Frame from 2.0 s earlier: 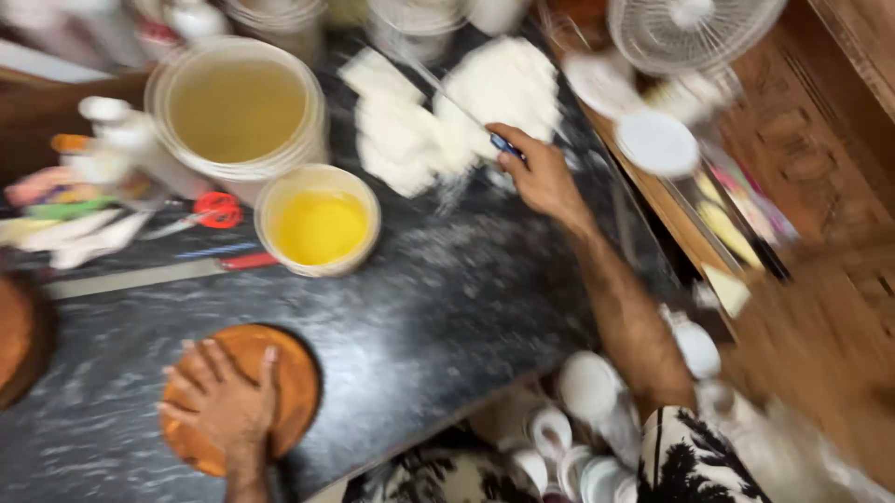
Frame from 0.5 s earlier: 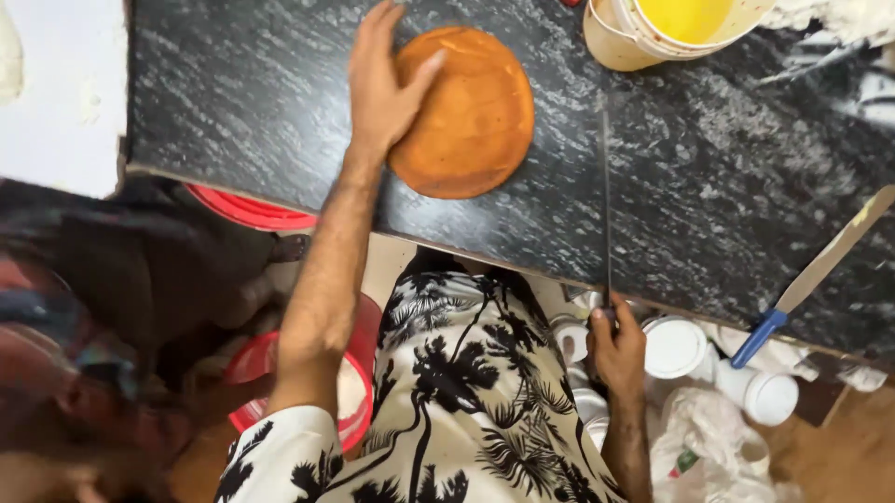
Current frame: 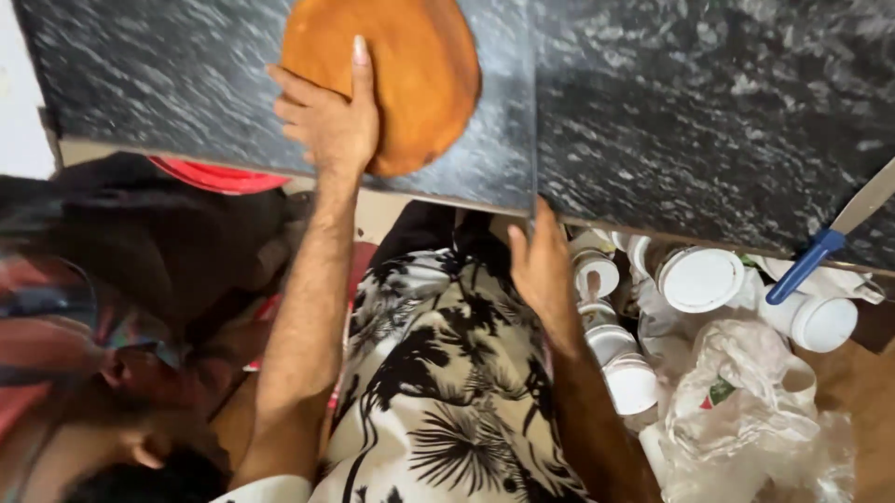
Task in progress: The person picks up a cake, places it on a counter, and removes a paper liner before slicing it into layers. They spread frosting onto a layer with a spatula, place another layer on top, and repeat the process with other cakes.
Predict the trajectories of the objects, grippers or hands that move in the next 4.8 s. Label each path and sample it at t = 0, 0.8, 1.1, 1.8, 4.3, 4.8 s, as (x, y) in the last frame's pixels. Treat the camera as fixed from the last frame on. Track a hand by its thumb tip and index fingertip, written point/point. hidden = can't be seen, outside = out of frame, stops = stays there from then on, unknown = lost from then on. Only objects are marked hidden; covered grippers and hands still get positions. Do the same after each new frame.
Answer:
long knife with brown wooden handle: (533, 126) (480, 149) (475, 140) (470, 168) (446, 171) (420, 176)
left hand: (361, 51)/(268, 56) (451, 69)/(415, 26) (459, 71)/(421, 20) (452, 73)/(418, 17) unknown
right hand: (514, 227)/(538, 195) (474, 253)/(491, 243) (456, 230)/(471, 222) (443, 273)/(462, 262) (451, 222)/(441, 232) (421, 197)/(419, 208)

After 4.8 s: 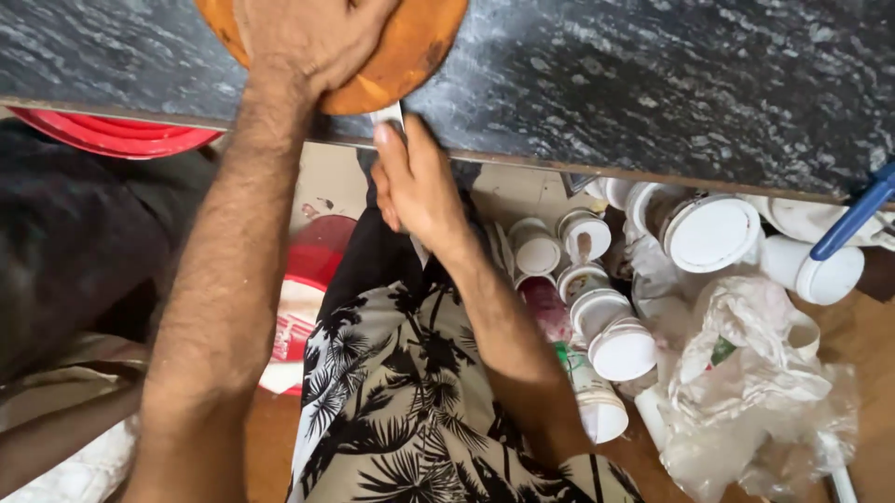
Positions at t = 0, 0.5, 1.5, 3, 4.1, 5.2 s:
blue-handled frosting spatula: (859, 212) (859, 212) (859, 212) outside outside outside
long knife with brown wooden handle: (387, 115) (367, 134) (316, 135) (591, 1) stops
right hand: (385, 136)/(385, 153) (371, 164)/(367, 179) (332, 175)/(342, 180) outside outside (860, 215)/outside

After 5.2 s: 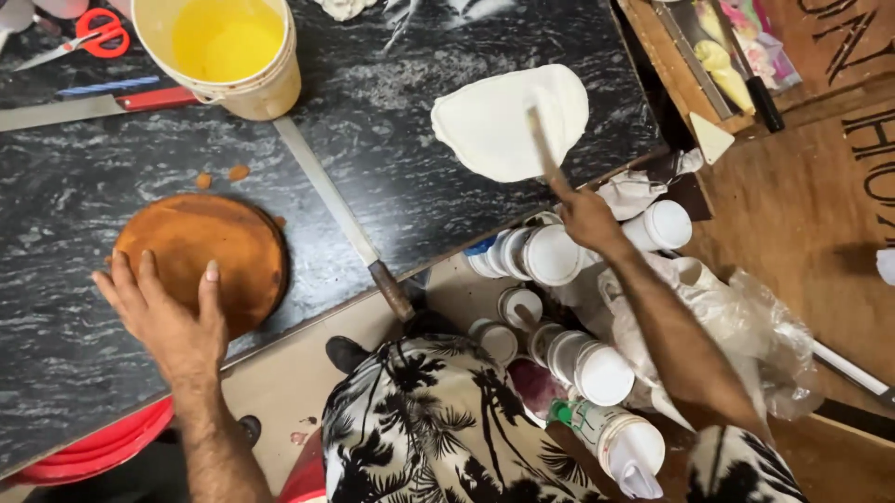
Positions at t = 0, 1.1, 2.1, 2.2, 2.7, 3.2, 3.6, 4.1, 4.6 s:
round golden-brown cake: (200, 265) (200, 265) (188, 271) (177, 275) (26, 367) (36, 371) (33, 366) stops
blue-handled frosting spatula: (548, 161) (486, 204) (498, 249) (472, 263) (218, 307) (265, 245) (230, 347) (300, 303) (270, 310)
left hand: (217, 271)/(151, 257) (237, 248)/(170, 224) (163, 293)/(125, 274) (146, 310)/(104, 293) (16, 404)/outside (27, 405)/outside (26, 403)/(3, 405) (32, 400)/(9, 402) (22, 396)/outside
right hand: (559, 207)/(551, 178) (482, 253)/(489, 212) (510, 269)/(502, 267) (485, 281)/(477, 275) (272, 332)/(250, 309) (295, 271)/(275, 245) (281, 358)/(256, 337) (336, 320)/(311, 301) (314, 334)/(298, 315)

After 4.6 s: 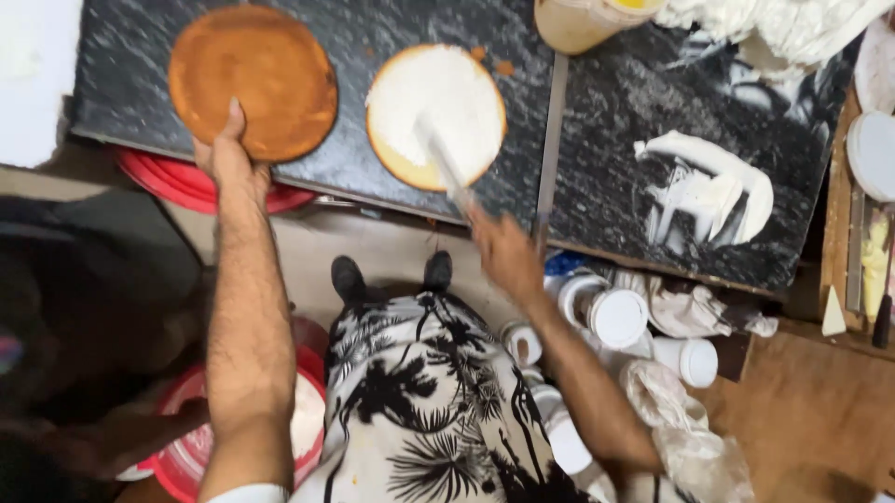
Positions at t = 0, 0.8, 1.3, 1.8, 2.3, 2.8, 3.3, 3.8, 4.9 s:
round golden-brown cake: (253, 84) (253, 85) (272, 101) (480, 134) (433, 107) (440, 105) (444, 115) (438, 112) (361, 78)
blue-handled frosting spatula: (459, 189) (522, 168) (629, 207) (634, 214) stops
left hand: (234, 102)/(202, 89) (234, 102)/(205, 92) (253, 111)/(188, 66) (437, 150)/(431, 102) (390, 131)/(346, 100) (408, 101)/(364, 66) (500, 134)/(484, 83) (486, 133)/(461, 76) (346, 109)/(284, 105)
right hand: (477, 233)/(472, 209) (544, 216)/(538, 189) (623, 239)/(631, 219) (555, 128)/(534, 108) (484, 118)/(512, 86) (476, 128)/(506, 92) (544, 139)/(540, 119) (526, 124)/(519, 111) (455, 73)/(477, 47)

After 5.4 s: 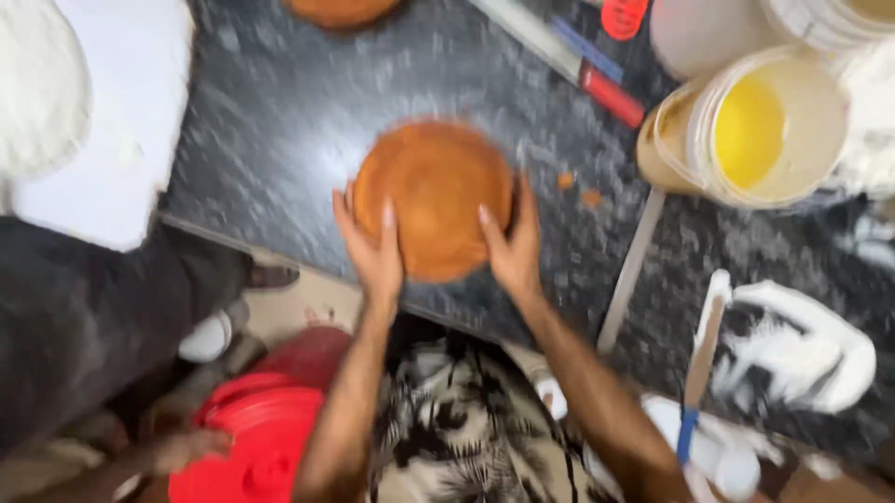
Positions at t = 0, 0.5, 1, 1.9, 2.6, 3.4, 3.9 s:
round golden-brown cake: (432, 200) (430, 212) (441, 213) (371, 188) (245, 169) (311, 190) (349, 163)
long knife with brown wooden handle: (629, 272) (629, 272) (629, 272) (629, 272) (629, 272) (521, 299) (484, 265)
left hand: (388, 208)/(339, 188) (387, 205)/(352, 176) (496, 231)/(483, 169) (282, 50)/(228, 23) unknown
right hand: (488, 206)/(526, 169) (476, 230)/(511, 178) (590, 264)/(598, 225) (404, 214)/(452, 177) (557, 351)/(585, 342) (483, 387)/(478, 377) (444, 363)/(434, 351)

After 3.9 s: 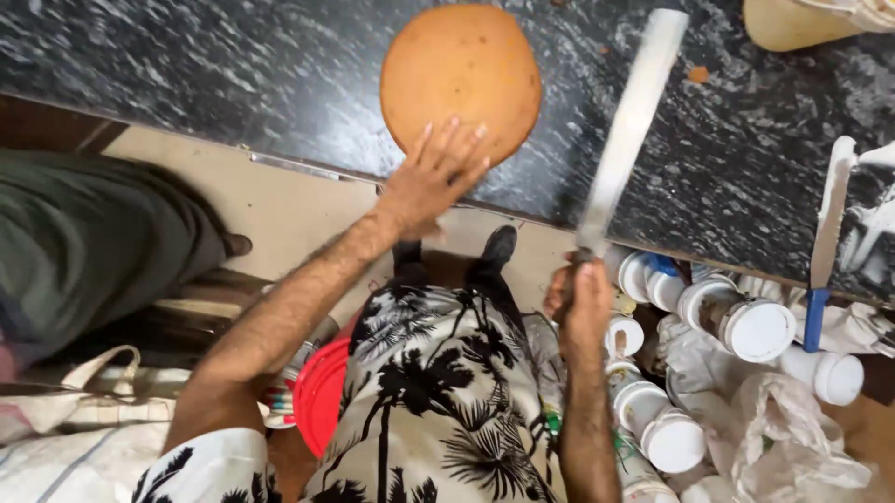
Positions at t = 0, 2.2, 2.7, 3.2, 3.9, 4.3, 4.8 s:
round golden-brown cake: (460, 85) (464, 117) (464, 117) (464, 117) (464, 117) (473, 97) (417, 77)
long knife with brown wooden handle: (620, 154) (499, 167) (486, 163) (472, 172) (448, 166) (504, 200) (609, 121)
left hand: (446, 220)/(490, 154) (456, 90)/(448, 87) unknown
right hand: (583, 266)/(567, 260) (501, 224)/(490, 244) (489, 200)/(478, 220) (476, 219)/(468, 238) (454, 215)/(448, 233) (518, 250)/(495, 260) (587, 209)/(602, 207)

